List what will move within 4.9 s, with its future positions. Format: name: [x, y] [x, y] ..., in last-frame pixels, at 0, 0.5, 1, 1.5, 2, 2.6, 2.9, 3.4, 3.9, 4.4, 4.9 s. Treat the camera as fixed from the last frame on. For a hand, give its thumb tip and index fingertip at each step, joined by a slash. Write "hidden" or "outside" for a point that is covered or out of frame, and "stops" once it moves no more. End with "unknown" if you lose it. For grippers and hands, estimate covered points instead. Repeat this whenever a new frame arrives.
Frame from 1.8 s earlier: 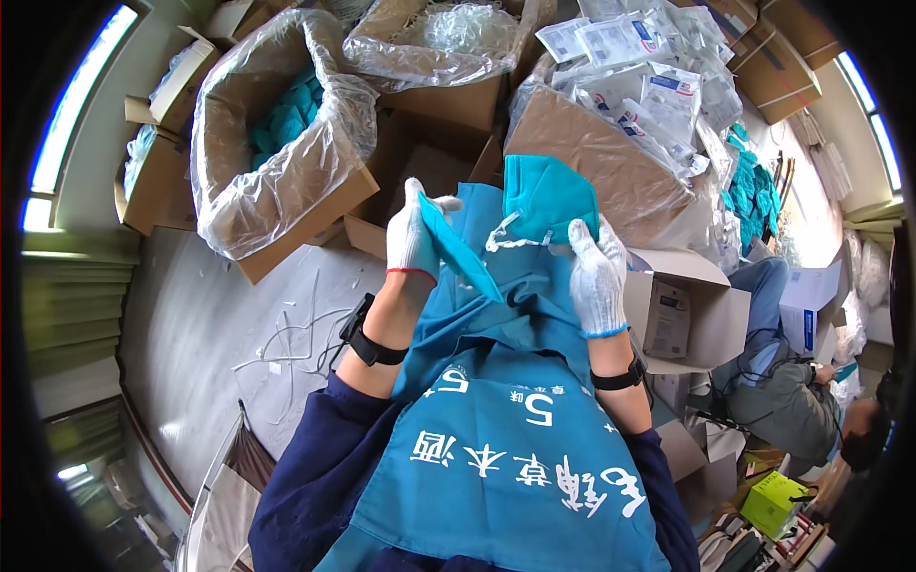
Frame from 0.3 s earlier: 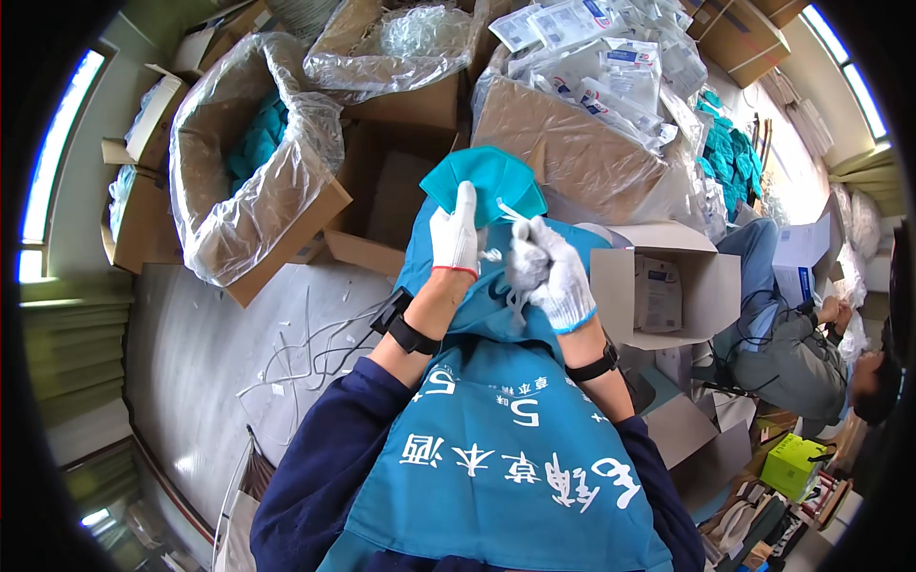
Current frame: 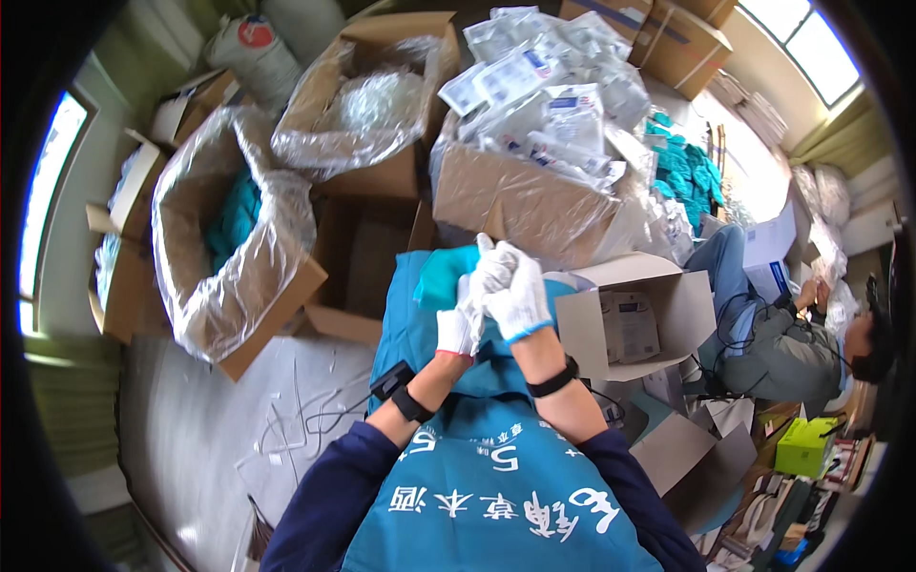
teal folded face mask: [441, 279] [398, 292] [466, 261] [461, 255] [417, 264] [370, 284] [368, 287] [403, 293] [426, 314] [366, 285] hidden
teal folded face mask: [448, 273] [402, 291] [472, 261] [467, 254] [422, 264] [371, 285] [369, 289] [404, 294] [427, 314] [367, 284] hidden
bunch of white elastic ear straps: [490, 275] [489, 287] [489, 300] [488, 315] [449, 349] [441, 308] [420, 321] [485, 334] [555, 346] [536, 373] [543, 322]
left hand: [476, 285]/[475, 282] [407, 282]/[424, 310] [449, 274]/[439, 323] [400, 262]/[424, 255] [385, 252]/[392, 246] [354, 256]/[370, 270] [355, 257]/[369, 273] [387, 267]/[386, 287] [413, 284]/[398, 287] [351, 287]/[351, 279] [416, 275]/[421, 259]
right hand: [500, 236]/[486, 235] [432, 202]/[435, 200] [462, 270]/[440, 278] [488, 260]/[481, 250] [420, 315]/[421, 334] [447, 285]/[430, 294] [412, 291]/[404, 314] [428, 319]/[411, 331] [559, 330]/[554, 351] [543, 342]/[553, 369] [581, 286]/[559, 284]

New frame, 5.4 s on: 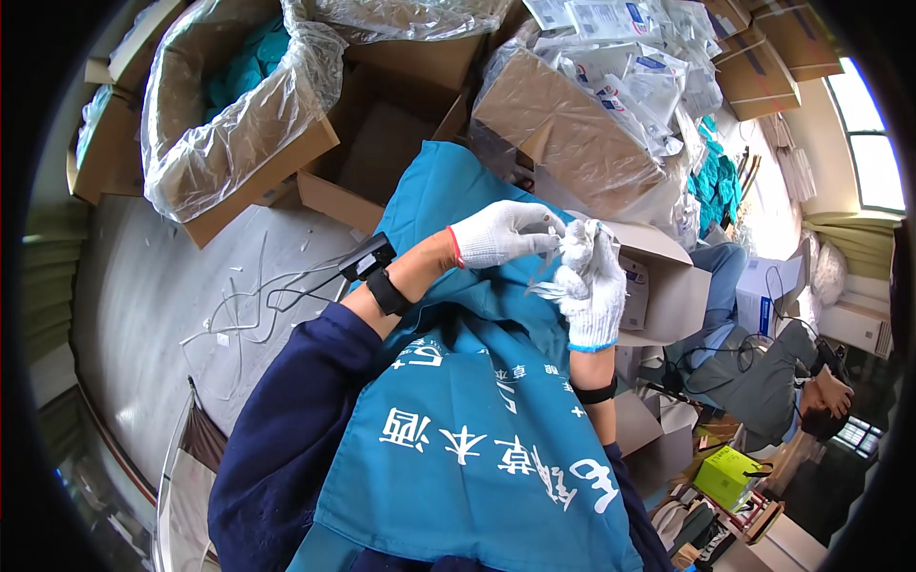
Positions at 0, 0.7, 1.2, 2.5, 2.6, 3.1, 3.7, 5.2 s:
bunch of white elastic ear straps: [568, 260] [575, 268] [581, 262] [501, 272] [505, 272] [537, 312] [667, 311] [646, 279]
left hand: [556, 243]/[562, 236] [541, 242]/[548, 242] [569, 241]/[568, 258] [492, 276]/[482, 275] [497, 280]/[485, 279] [530, 315]/[519, 318] [431, 186]/[433, 201] [590, 306]/[567, 322]
right hand: [611, 238]/[594, 223] [619, 234]/[605, 223] [646, 239]/[641, 227] [504, 261]/[490, 280] [506, 263]/[491, 279] [532, 297]/[528, 309] [721, 309]/[712, 326] [706, 247]/[691, 283]

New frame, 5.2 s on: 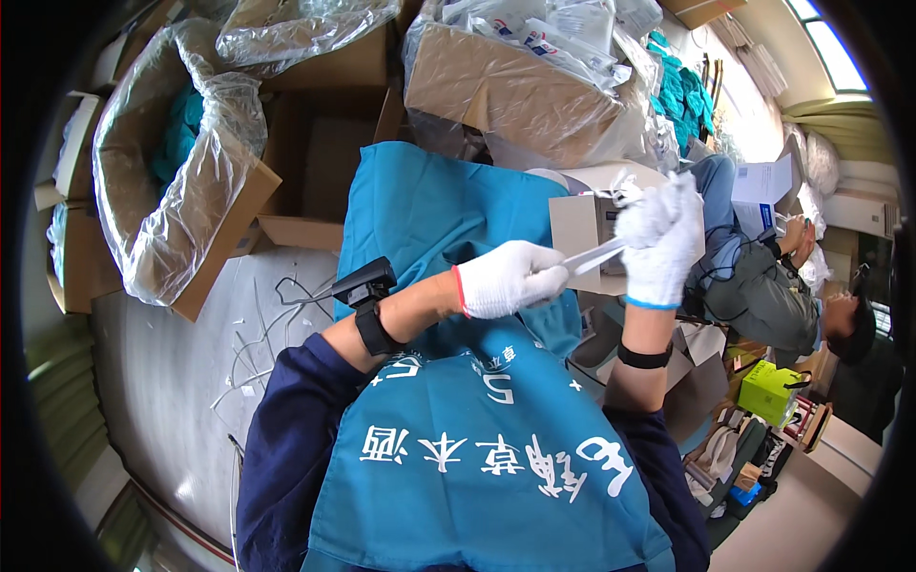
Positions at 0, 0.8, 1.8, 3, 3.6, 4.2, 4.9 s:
bunch of white elastic ear straps: [623, 229] [537, 269] [588, 266] [513, 217] [407, 184] hidden hidden
small white cardboard box: [601, 229] [601, 229] [601, 229] [601, 229] [601, 229] [601, 229] [633, 219]
teal masks in printed plastic pouches: [619, 235] [619, 235] [619, 235] [619, 235] [619, 235] [619, 235] [584, 224]
left hand: [568, 274]/[549, 296] [529, 293]/[519, 291] [317, 168]/[324, 178] [513, 230]/[512, 205] [412, 179]/[411, 187] [346, 60]/[342, 62] [561, 271]/[585, 253]
right hand: [681, 175]/[675, 220] [519, 278]/[513, 288] [613, 244]/[613, 263] [544, 202]/[521, 200] [519, 249]/[478, 259] [576, 259]/[559, 257] [599, 230]/[620, 207]

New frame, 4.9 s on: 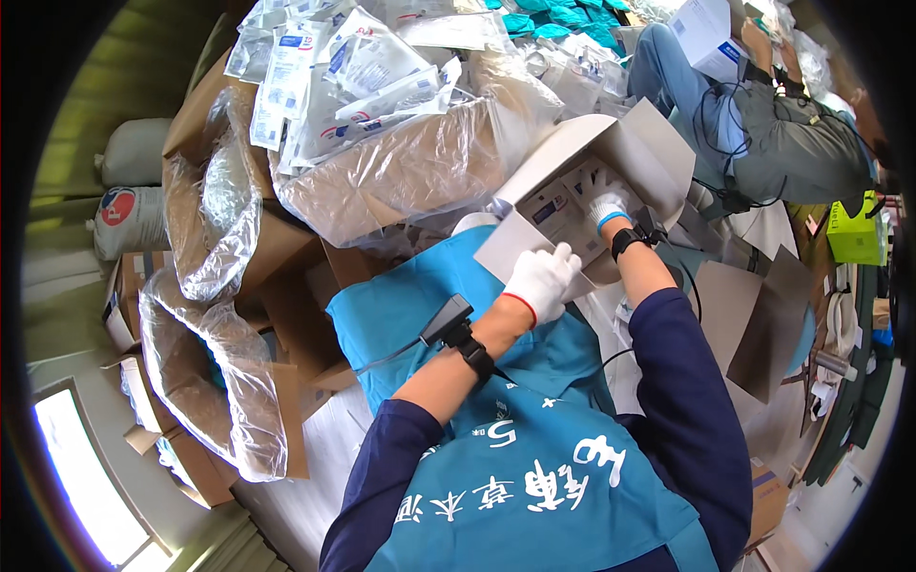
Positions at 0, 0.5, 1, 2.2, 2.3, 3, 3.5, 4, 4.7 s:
small white cardboard box: [587, 197] [550, 188] [600, 202] stops
teal masks in printed plastic pouches: [570, 209] [584, 171] [473, 240] [416, 403] [417, 403] [387, 390] [407, 393] [413, 405] [430, 387]
left hand: [553, 295]/[567, 262] [521, 269]/[525, 230] [471, 268]/[458, 237] [413, 373]/[409, 369] [415, 375]/[413, 371] [452, 423]/[458, 425] [373, 358]/[366, 358] [393, 372]/[394, 369] [368, 393]/[373, 395]
right hand: [586, 205]/[590, 167] [608, 163]/[598, 152] [528, 238]/[522, 228] [420, 361]/[419, 356] [418, 365]/[422, 357] [412, 354]/[426, 346] [403, 350]/[410, 342] [392, 362]/[398, 356] [417, 310]/[421, 321]

